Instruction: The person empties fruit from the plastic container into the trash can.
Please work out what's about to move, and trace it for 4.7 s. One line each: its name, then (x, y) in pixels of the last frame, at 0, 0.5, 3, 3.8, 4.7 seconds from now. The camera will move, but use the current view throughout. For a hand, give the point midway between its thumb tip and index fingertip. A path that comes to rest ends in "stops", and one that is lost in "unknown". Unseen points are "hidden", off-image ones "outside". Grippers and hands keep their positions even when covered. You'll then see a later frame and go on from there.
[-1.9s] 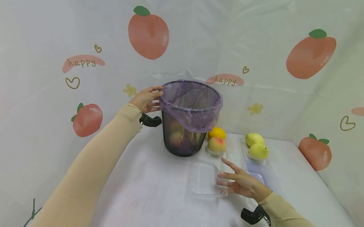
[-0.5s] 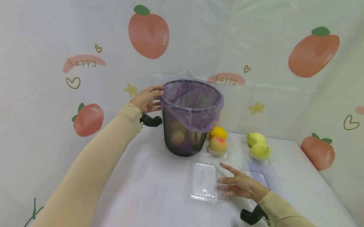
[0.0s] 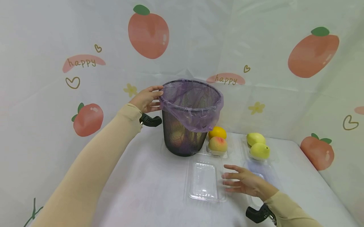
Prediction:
clear plastic container: (258, 151) (258, 151) (258, 151) (254, 150) (252, 145)
yellow-green pear: (260, 151) (260, 151) (260, 151) (255, 150) (252, 144)
yellow-green pear: (256, 139) (256, 139) (256, 139) (251, 138) (250, 134)
right hand: (224, 172) (237, 158) unknown

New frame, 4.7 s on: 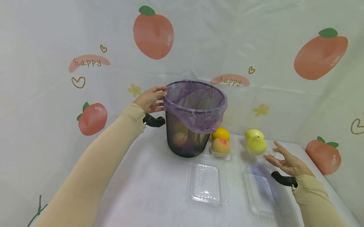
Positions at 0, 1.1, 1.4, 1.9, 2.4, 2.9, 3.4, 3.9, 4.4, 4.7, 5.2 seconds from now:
clear plastic container: (257, 147) (260, 130) (259, 122) (259, 101) (256, 85) (248, 80) (243, 75) (239, 73) (236, 72) stops
yellow-green pear: (257, 146) (259, 131) (258, 124) (256, 104) (252, 89) (244, 85) (239, 82) (236, 82) (233, 82) stops
yellow-green pear: (254, 136) (256, 120) (256, 111) (257, 88) (254, 73) (246, 69) (241, 66) (234, 64) (230, 64) stops
right hand: (275, 147) (282, 135) (281, 126) (281, 103) (276, 83) (267, 75) (260, 69) (254, 65) (250, 64) (248, 63) (246, 64)

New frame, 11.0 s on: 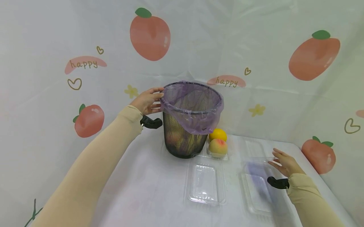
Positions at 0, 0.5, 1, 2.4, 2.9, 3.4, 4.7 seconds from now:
right hand: (273, 150) (277, 156) (277, 158) unknown

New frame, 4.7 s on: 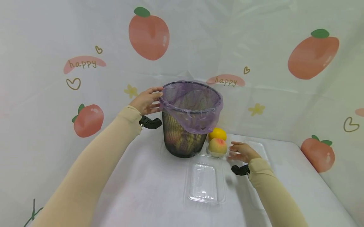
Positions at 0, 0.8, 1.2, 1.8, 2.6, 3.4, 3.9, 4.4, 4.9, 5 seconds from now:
clear plastic container: (217, 149) (217, 149) (218, 148) (218, 146) (224, 145) (239, 128) (247, 114) (250, 100) (249, 88) (247, 86)
pink-tipped peach: (217, 147) (217, 147) (218, 146) (217, 145) (224, 144) (238, 129) (243, 116) (245, 103) (244, 92) (243, 91)
bright yellow lemon: (218, 134) (218, 134) (218, 134) (218, 133) (223, 132) (238, 116) (246, 102) (249, 89) (248, 76) (248, 75)
right hand: (231, 147) (229, 149) (230, 145) (231, 142) (236, 139) (256, 128) (264, 114) (267, 98) (266, 83) (264, 81)

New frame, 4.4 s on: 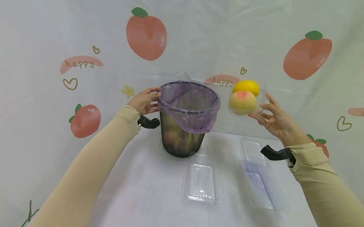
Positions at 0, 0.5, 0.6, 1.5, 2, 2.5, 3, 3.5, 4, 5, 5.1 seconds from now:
clear plastic container: (246, 100) (245, 88) (244, 86) (238, 76) (231, 74) (227, 72) (225, 71) (222, 71) (225, 68) (244, 79) (247, 82)
pink-tipped peach: (242, 103) (241, 92) (240, 91) (233, 84) (227, 84) (224, 84) (223, 84) (219, 85) hidden hidden hidden
bright yellow lemon: (246, 89) (245, 77) (244, 75) (236, 66) (229, 65) (224, 64) (223, 64) (220, 64) (195, 109) hidden hidden
right hand: (263, 98) (262, 83) (261, 81) (246, 68) (237, 66) (231, 66) (230, 66) (227, 67) (229, 63) (262, 80) (265, 84)

